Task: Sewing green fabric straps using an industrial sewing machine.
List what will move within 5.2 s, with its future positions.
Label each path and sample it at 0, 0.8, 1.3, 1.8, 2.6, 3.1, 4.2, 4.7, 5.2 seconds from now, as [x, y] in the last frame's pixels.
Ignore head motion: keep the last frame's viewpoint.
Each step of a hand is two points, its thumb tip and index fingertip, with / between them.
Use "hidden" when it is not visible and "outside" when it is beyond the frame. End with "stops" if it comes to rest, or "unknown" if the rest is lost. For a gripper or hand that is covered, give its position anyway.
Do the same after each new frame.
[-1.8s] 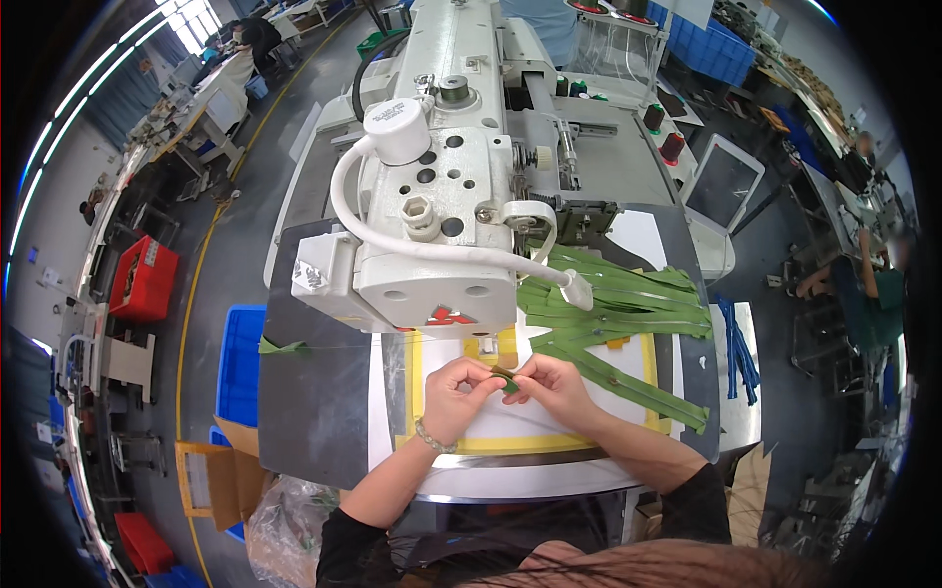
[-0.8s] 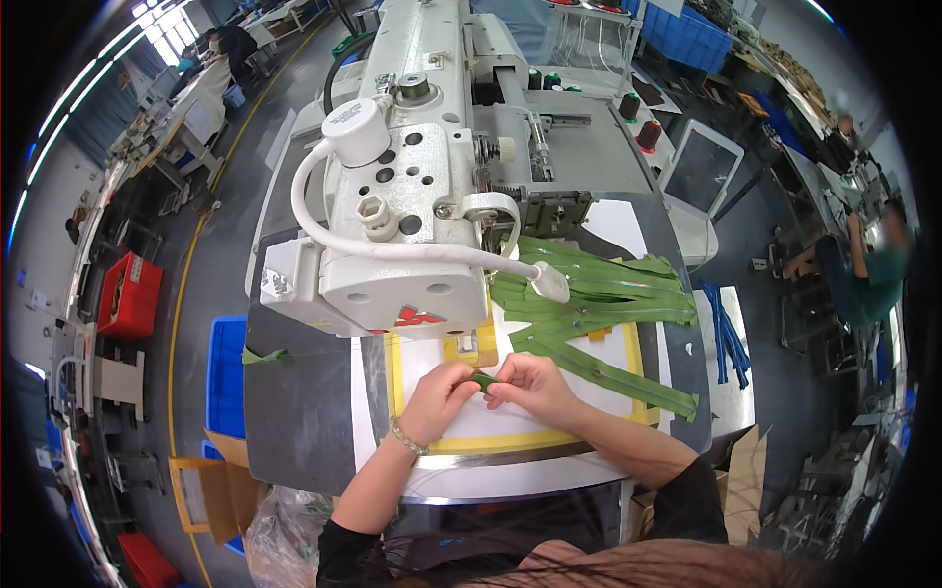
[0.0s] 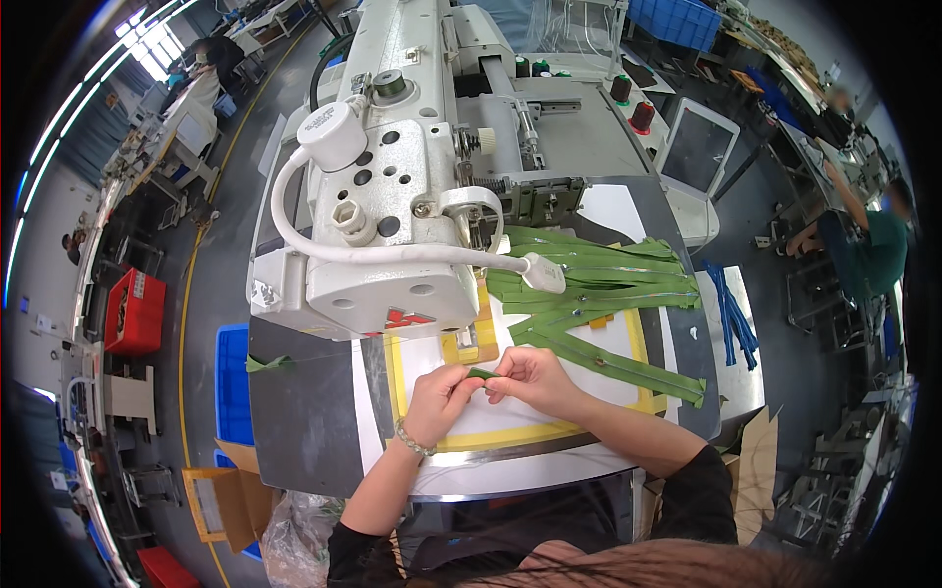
small green fabric tab: [481, 375] [468, 361] [467, 332] [467, 328] [469, 338] stops
long green fabric strap: [630, 370] [630, 370] [630, 370] [630, 370] [630, 370] [630, 370] [534, 341] [542, 325] [556, 326]
left hand: [478, 382]/[473, 383] [462, 374]/[457, 371] [458, 364]/[461, 342] [466, 364]/[463, 338] [453, 373]/[459, 345] [451, 371]/[459, 344] [451, 369]/[461, 342] [473, 384]/[479, 341] [491, 384]/[478, 339]

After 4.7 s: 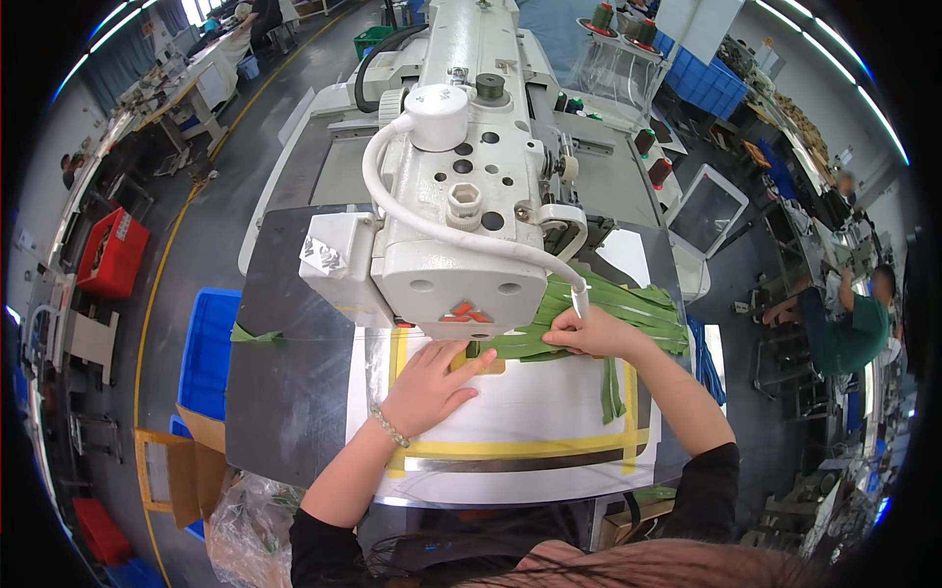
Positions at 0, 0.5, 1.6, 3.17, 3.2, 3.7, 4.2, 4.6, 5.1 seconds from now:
long green fabric strap: [567, 344] [576, 347] [587, 329] hidden hidden hidden hidden hidden hidden
left hand: [471, 394]/[486, 353] [488, 396]/[484, 350] [485, 410]/[493, 366] [486, 427]/[484, 395] [485, 431]/[482, 399] [484, 431]/[481, 407] [479, 430]/[466, 411] [478, 414]/[486, 391] [478, 413]/[487, 387]
right hand: [546, 340]/[566, 353] [601, 358]/[593, 347] [532, 364]/[523, 351] [532, 380]/[518, 360] [532, 381]/[518, 361] [528, 390]/[511, 372] [527, 369]/[513, 359] [542, 378]/[519, 361] [539, 379]/[519, 360]

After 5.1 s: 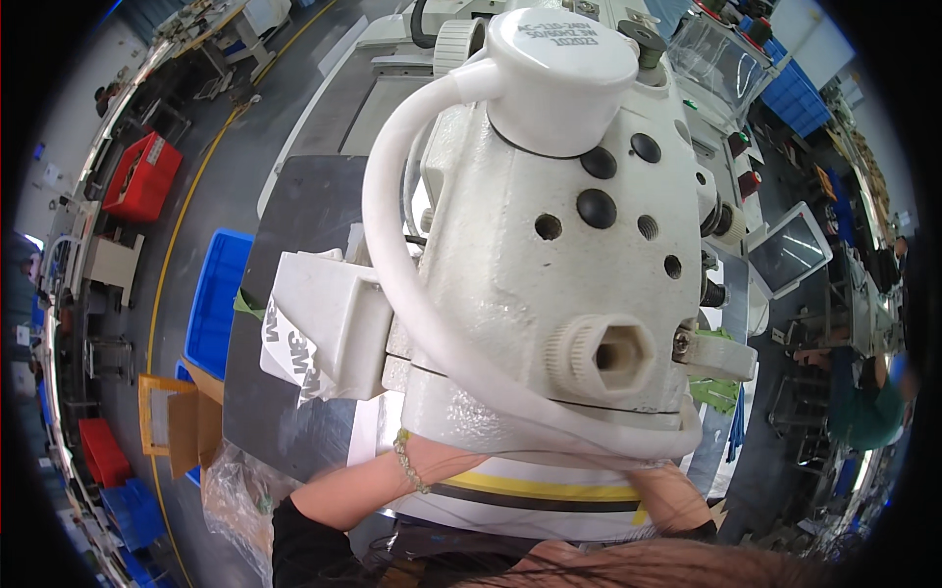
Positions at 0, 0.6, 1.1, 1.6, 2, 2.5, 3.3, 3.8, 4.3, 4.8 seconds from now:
long green fabric strap: hidden hidden hidden hidden [637, 382] [628, 379] [627, 376] [623, 378] [631, 365] [637, 361]
left hand: [503, 431]/[519, 403] [487, 421]/[493, 394] [479, 384]/[509, 375] [478, 384]/[513, 371] [477, 386]/[499, 367] [486, 386]/[506, 360] [484, 379]/[502, 355] [482, 380]/[501, 355] [471, 361]/[471, 334] [475, 351]/[487, 315]
right hand: [577, 409]/[562, 386] [562, 418]/[548, 396] [561, 419]/[547, 392] [555, 413]/[542, 391] [531, 405]/[531, 377] [530, 397]/[528, 374] [526, 392]/[526, 369] [525, 392]/[523, 369] [528, 387]/[529, 372] [540, 380]/[544, 369]

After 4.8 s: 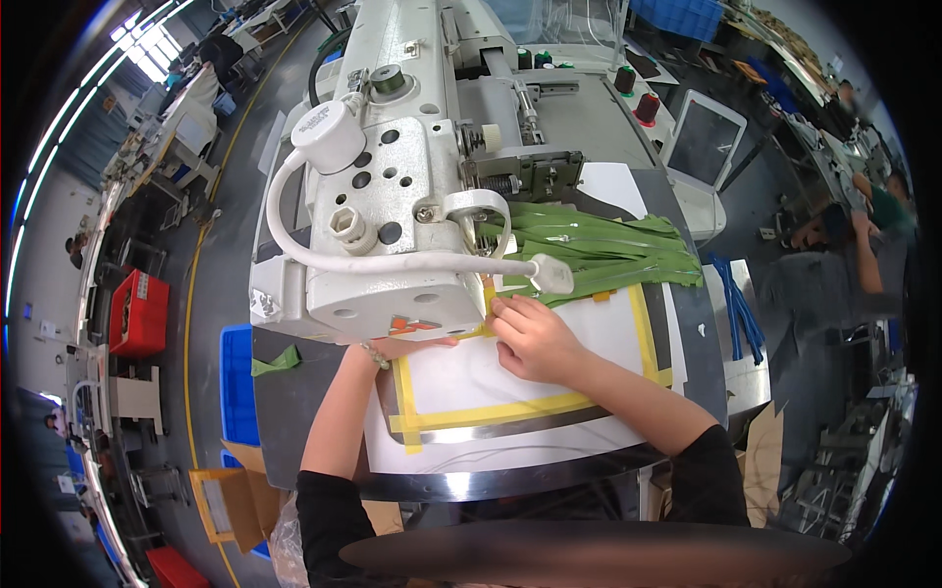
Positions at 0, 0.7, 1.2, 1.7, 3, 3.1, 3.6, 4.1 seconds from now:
small green fabric tab: hidden [475, 333] [475, 333] [475, 333] [499, 373] [456, 411] hidden hidden
long green fabric strap: [580, 290] [581, 307] [599, 306] [593, 311] [503, 400] [446, 450] [261, 522] hidden
long green fabric strap: [274, 362] [274, 362] [274, 362] [274, 362] [284, 380] [285, 380] [277, 399] hidden
left hand: [450, 342]/[451, 309] [462, 354]/[435, 316] [462, 360]/[440, 336] [440, 341]/[436, 338] [485, 357]/[479, 320] [474, 372]/[466, 329] [211, 476]/[250, 452] [249, 420]/[232, 417]
right hand: [505, 341]/[501, 328] [503, 358]/[505, 345] [507, 287]/[517, 272] [507, 329]/[515, 321] [492, 419]/[522, 423] [432, 484]/[466, 477] [237, 554]/[231, 540] [442, 453]/[406, 431]

